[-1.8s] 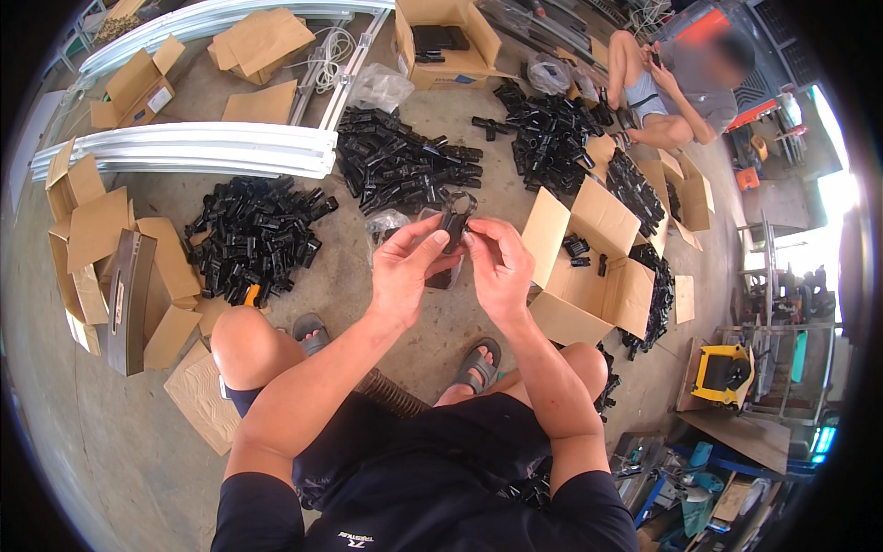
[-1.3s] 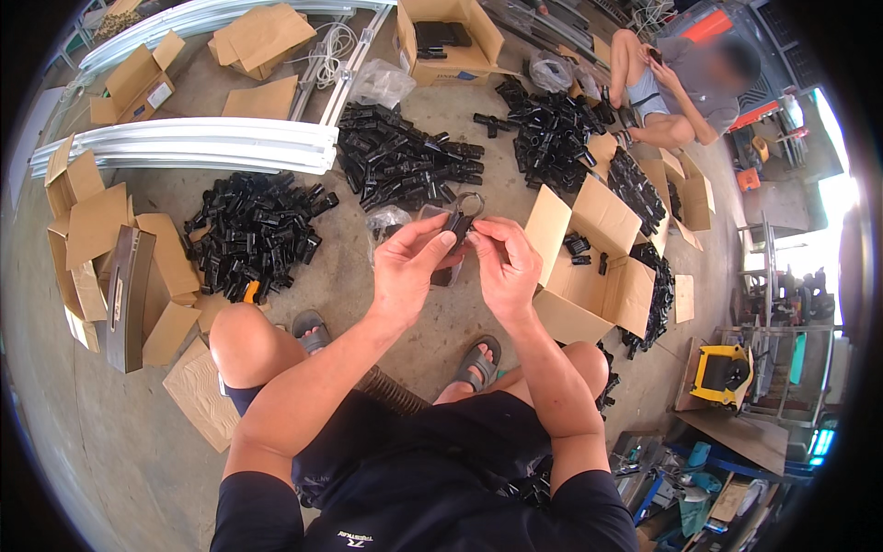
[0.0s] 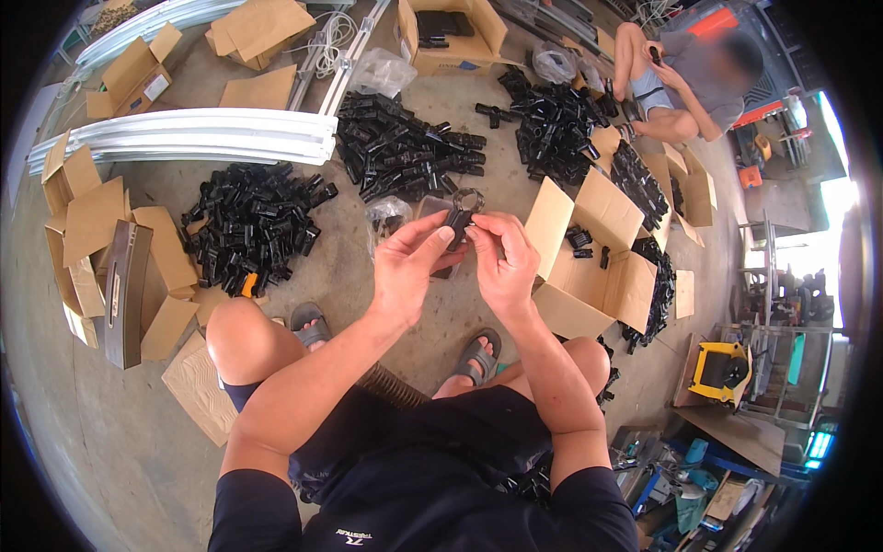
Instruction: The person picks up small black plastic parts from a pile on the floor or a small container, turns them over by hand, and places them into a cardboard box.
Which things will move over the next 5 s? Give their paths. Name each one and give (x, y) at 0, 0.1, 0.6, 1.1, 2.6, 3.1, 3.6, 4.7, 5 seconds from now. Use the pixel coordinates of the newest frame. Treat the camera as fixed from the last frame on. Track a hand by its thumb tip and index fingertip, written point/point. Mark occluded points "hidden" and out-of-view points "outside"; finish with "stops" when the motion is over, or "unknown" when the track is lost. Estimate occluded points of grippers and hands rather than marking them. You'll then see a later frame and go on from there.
black plastic pipe clamp: (459, 218) (459, 218) (461, 222) (460, 224) (476, 221) (440, 232) (332, 210) (298, 281) (298, 281)
left hand: (445, 232)/(450, 215) (445, 231)/(450, 214) (451, 238)/(453, 218) (450, 239)/(452, 221) (451, 238)/(452, 220) (418, 249)/(419, 236) (333, 233)/(329, 224) (426, 362)/(437, 331) (423, 358)/(433, 330)
right hand: (476, 228)/(479, 220) (475, 227)/(479, 220) (478, 227)/(484, 229) (473, 229)/(481, 235) (477, 228)/(481, 238) (446, 242)/(451, 249) (420, 247)/(435, 261) (663, 245)/(657, 238) (587, 259)/(591, 260)

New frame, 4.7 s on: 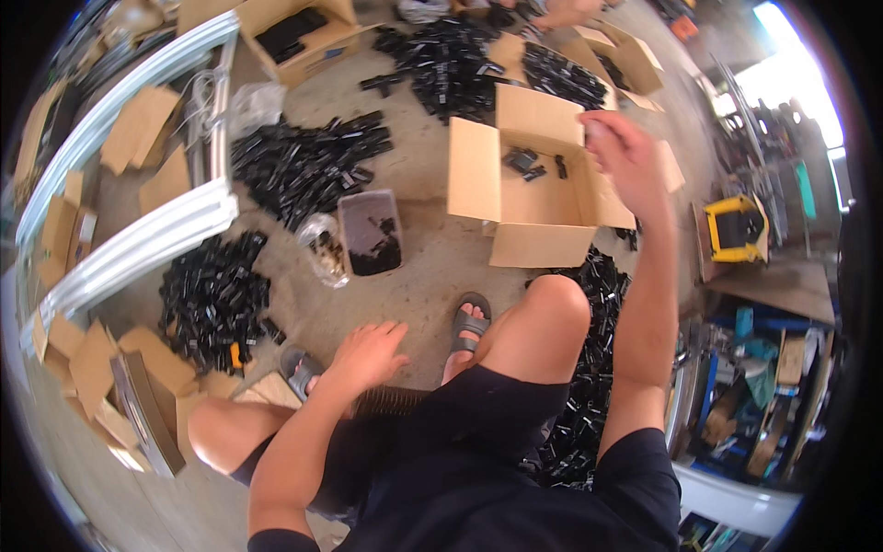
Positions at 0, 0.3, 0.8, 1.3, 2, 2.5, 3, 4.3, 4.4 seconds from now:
black plastic pipe clamp: hidden hidden (525, 169) (531, 171) (533, 168) (396, 254) (364, 260) (380, 246) (378, 246)
left hand: (404, 362)/(403, 327) (402, 358)/(402, 325) (390, 355)/(383, 328) (393, 355)/(388, 326) (410, 320)/(403, 304) (400, 243)/(405, 224) (362, 254)/(374, 248) (381, 267)/(379, 243) (380, 267)/(378, 243)
right hand: (593, 135)/(584, 130) (541, 182)/(547, 180) (519, 184)/(538, 155) (522, 187)/(542, 158) (524, 179)/(545, 153) (406, 276)/(382, 207) (371, 249)/(372, 238) (380, 241)/(377, 227) (379, 241)/(377, 227)

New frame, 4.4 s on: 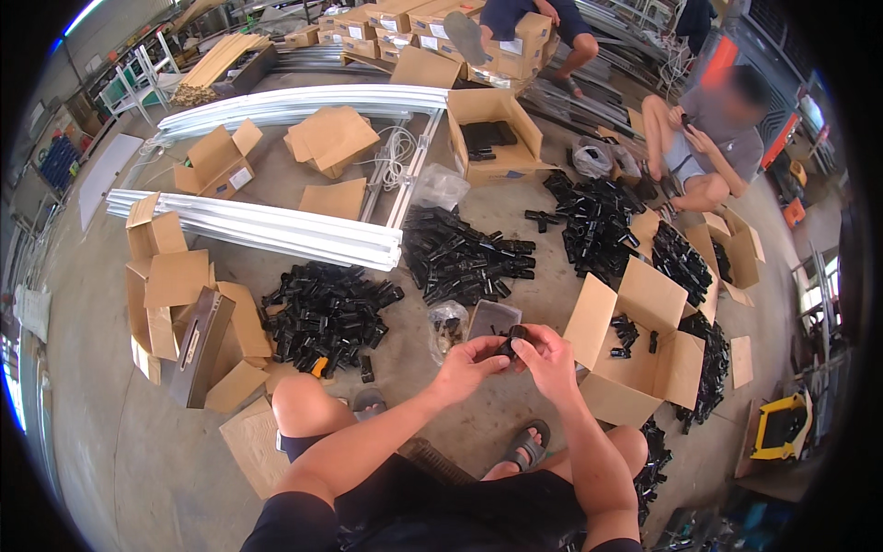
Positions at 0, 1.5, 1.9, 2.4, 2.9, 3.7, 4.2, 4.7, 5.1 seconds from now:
black plastic pipe clamp: (512, 345) (520, 348) (513, 339) (480, 306) (486, 317) (498, 348) (498, 339) (435, 272) (442, 288)
left hand: (506, 360)/(510, 343) (511, 369)/(514, 345) (499, 358)/(490, 318) (472, 323)/(446, 282) (472, 337)/(474, 293) (483, 359)/(504, 323) (481, 354)/(493, 321) (426, 293)/(427, 275) (426, 303)/(431, 285)
right hand: (518, 342)/(518, 331) (526, 343)/(525, 327) (532, 333)/(525, 320) (497, 351)/(502, 350) (496, 342)/(492, 332) (509, 350)/(508, 344) (514, 342)/(514, 328) (490, 356)/(493, 350) (446, 356)/(452, 353)

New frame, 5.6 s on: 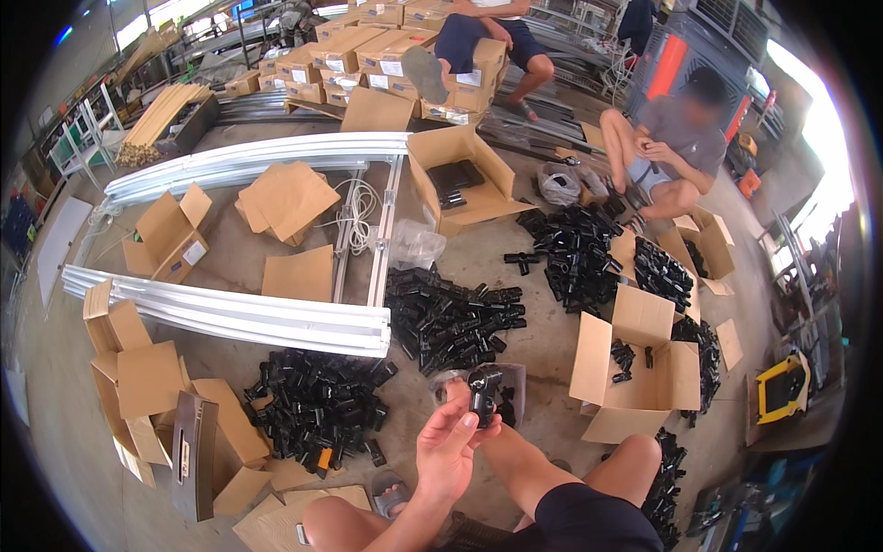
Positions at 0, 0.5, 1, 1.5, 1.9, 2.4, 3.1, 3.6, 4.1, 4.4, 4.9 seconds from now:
black plastic pipe clamp: (484, 393) (496, 393) (516, 398) stops
left hand: (467, 417)/(472, 399) (480, 409)/(485, 394) (501, 412)/(500, 397) (508, 411)/(511, 398) stops
right hand: (444, 430)/(450, 427) (463, 394)/(468, 393) (549, 393)/(543, 390) (546, 400)/(542, 391) (538, 403)/(537, 395) stops

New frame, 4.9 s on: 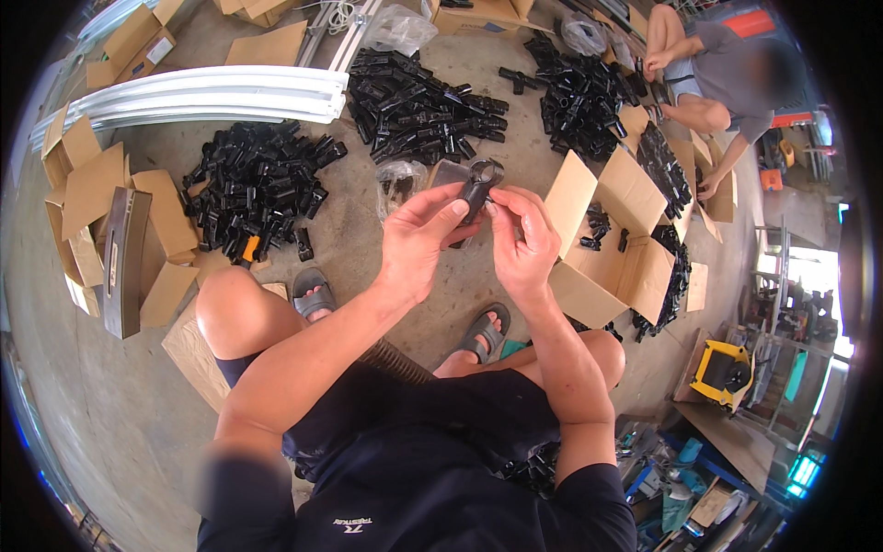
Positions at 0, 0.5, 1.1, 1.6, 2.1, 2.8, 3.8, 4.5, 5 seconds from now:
right hand: (496, 205)/(497, 193) (494, 204)/(497, 194) (488, 205)/(501, 206) (489, 205)/(501, 212) (489, 204)/(501, 218) (492, 204)/(503, 215) (482, 223)/(508, 176) (477, 224)/(506, 166) (494, 210)/(504, 205)

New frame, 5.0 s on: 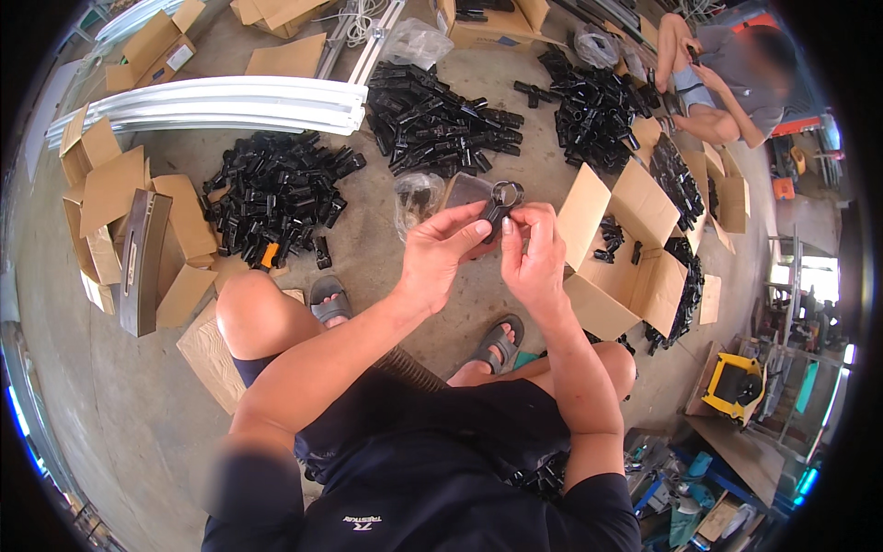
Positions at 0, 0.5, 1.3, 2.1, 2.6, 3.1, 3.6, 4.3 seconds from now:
black plastic pipe clamp: (498, 208) (450, 218) hidden hidden hidden hidden hidden hidden
black plastic pipe clamp: hidden hidden hidden (608, 258) (500, 247) (442, 242) (468, 244) (479, 243)
left hand: (481, 226)/(486, 207) (434, 217)/(431, 203) (450, 240)/(455, 237) (485, 286)/(481, 279) (502, 244)/(516, 232) (443, 237)/(463, 237) (451, 247)/(464, 228) (463, 254)/(474, 235)
right hand: (508, 222)/(518, 217) (482, 218)/(497, 236) (658, 247)/(654, 255) (609, 260)/(606, 266) (525, 262)/(522, 248) (467, 271)/(463, 239) (474, 249)/(480, 222) (491, 253)/(500, 218)

